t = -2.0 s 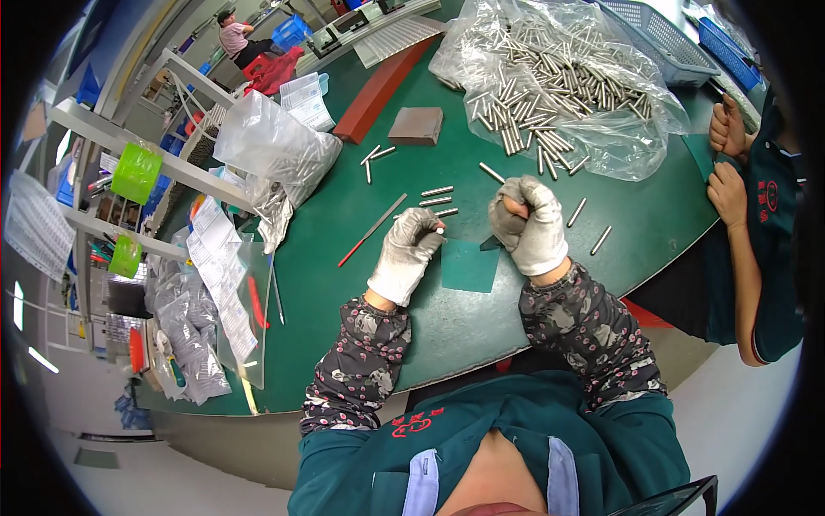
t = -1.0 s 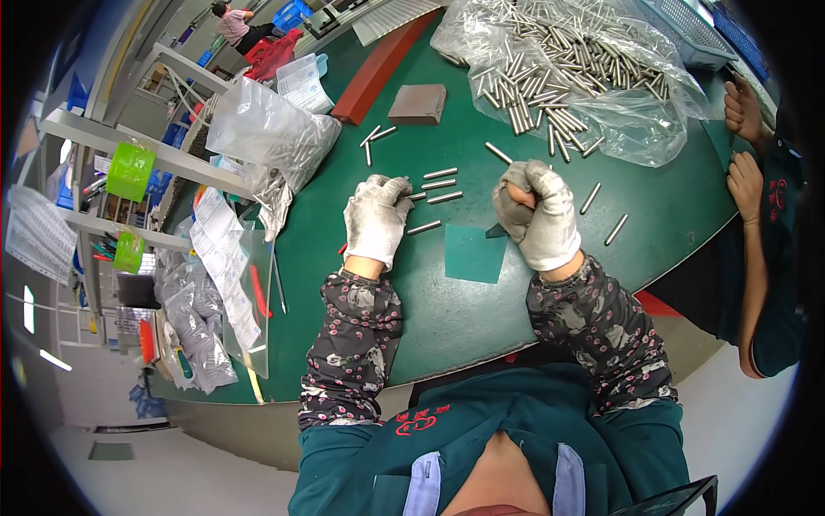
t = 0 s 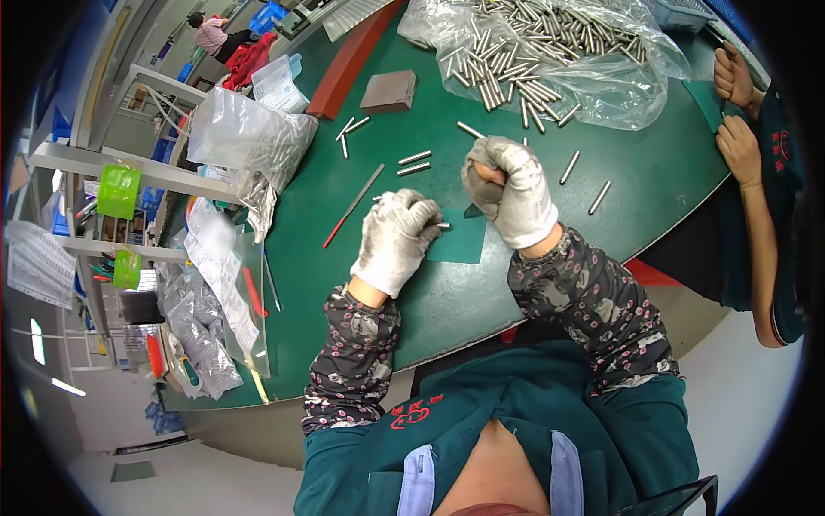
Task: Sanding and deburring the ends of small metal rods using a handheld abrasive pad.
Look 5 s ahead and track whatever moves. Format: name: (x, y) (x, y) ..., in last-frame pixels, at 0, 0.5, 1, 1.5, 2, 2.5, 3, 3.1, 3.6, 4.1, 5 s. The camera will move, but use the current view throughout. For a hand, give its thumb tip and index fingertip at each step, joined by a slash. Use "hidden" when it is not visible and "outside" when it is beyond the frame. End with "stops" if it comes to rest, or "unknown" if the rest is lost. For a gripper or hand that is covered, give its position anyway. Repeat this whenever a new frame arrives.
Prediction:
flat metal scraper blade: (473, 210) (463, 220) stops
small steel rod: (441, 226) (442, 228) (443, 227) (407, 209) (404, 201) (402, 194) stops
small steel rod: (414, 169) (414, 169) (414, 169) (414, 169) (418, 172) (441, 230) (442, 230) (442, 230) (438, 230) (444, 227) (445, 228)
left hand: (430, 226)/(431, 212) (431, 232)/(429, 221) (436, 232)/(432, 221) (398, 229)/(398, 215) (408, 180)/(406, 167) (433, 237)/(431, 223) stops
right hand: (495, 137)/(500, 182) (485, 151)/(485, 194) (483, 159)/(468, 190) (483, 163)/(453, 190) (483, 153)/(487, 198) (489, 151)/(492, 194) (494, 152)/(494, 196) (496, 151)/(496, 197) (434, 206)/(421, 212) (501, 157)/(488, 195) (497, 153)/(497, 201)

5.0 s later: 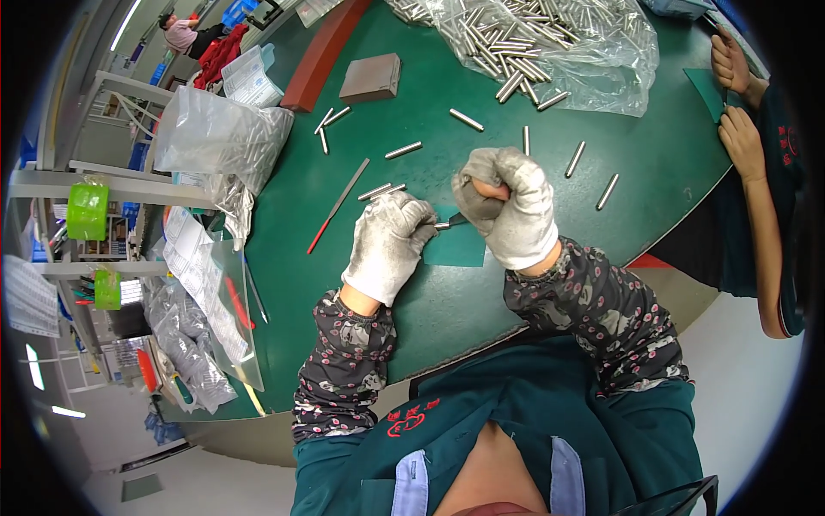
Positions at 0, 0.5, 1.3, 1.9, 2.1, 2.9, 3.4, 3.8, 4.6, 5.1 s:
right hand: (502, 145)/(501, 197) (512, 153)/(483, 191) (504, 149)/(464, 175) (501, 145)/(504, 191) (515, 148)/(500, 188) (509, 157)/(469, 190) (505, 162)/(465, 182) (477, 144)/(485, 186) (498, 161)/(496, 198) (503, 158)/(501, 198)

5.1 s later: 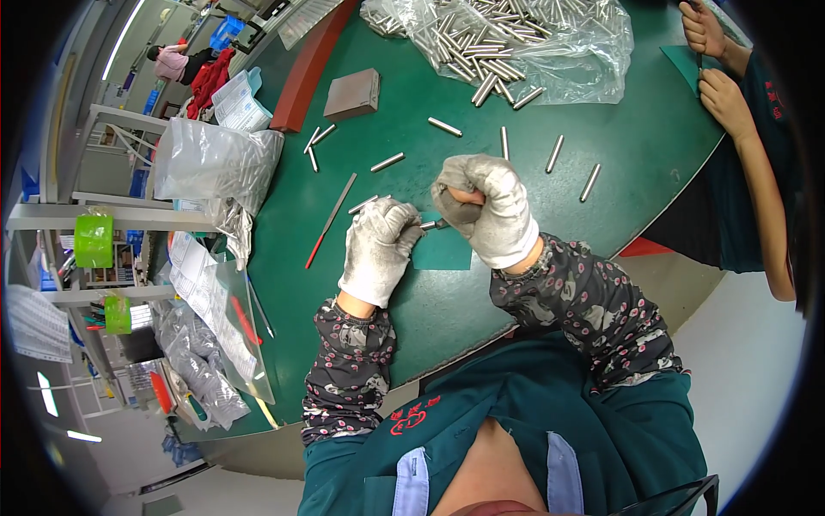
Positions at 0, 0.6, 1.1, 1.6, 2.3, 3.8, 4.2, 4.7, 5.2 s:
flat metal scraper blade: (443, 222) (447, 223) (450, 223) (444, 223) (449, 224) (444, 231) (445, 230) (462, 226) (478, 223)
small steel rod: (427, 226) (428, 225) (429, 227) (427, 226) (371, 215) stops
small steel rod: (387, 161) (387, 161) (387, 161) (387, 161) (385, 165) (429, 234) (429, 233) (418, 238) (414, 242)
left hand: (418, 232)/(415, 220) (425, 231)/(419, 219) (421, 232)/(415, 219) (418, 231)/(414, 218) (375, 184)/(369, 165) (417, 239)/(415, 225) (425, 240)/(420, 230) (411, 238)/(406, 223) (347, 353)/(334, 347)
right hand: (477, 163)/(482, 201) (430, 177)/(434, 203) (481, 154)/(462, 194) (473, 161)/(473, 201) (487, 157)/(477, 197) (475, 168)/(479, 209) (445, 161)/(463, 204) (452, 308)/(466, 293) (469, 330)/(472, 309)

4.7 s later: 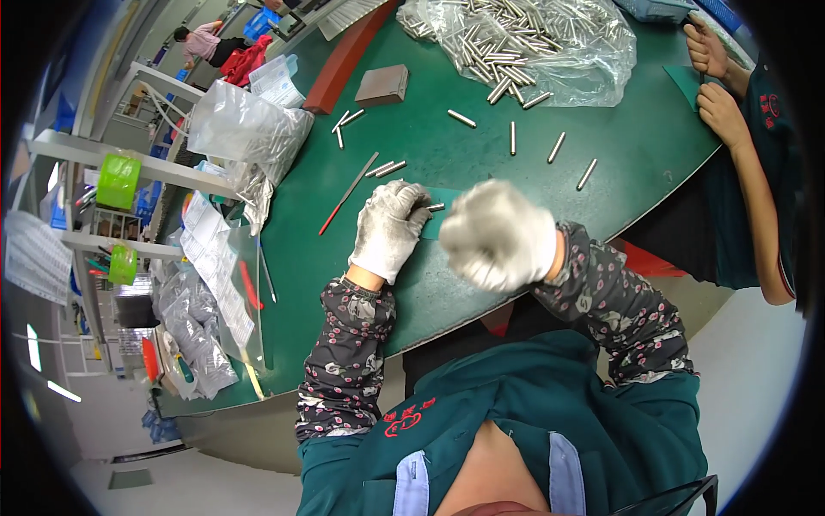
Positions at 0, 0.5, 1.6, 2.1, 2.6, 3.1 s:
flat metal scraper blade: (474, 204) (488, 205) (503, 246) stops
left hand: (426, 215)/(423, 199) (348, 321)/(337, 313) (366, 319)/(355, 313) (275, 281)/(252, 276) unknown
right hand: (459, 265)/(473, 253) (471, 302)/(476, 282) (545, 478)/(559, 488) outside outside unknown

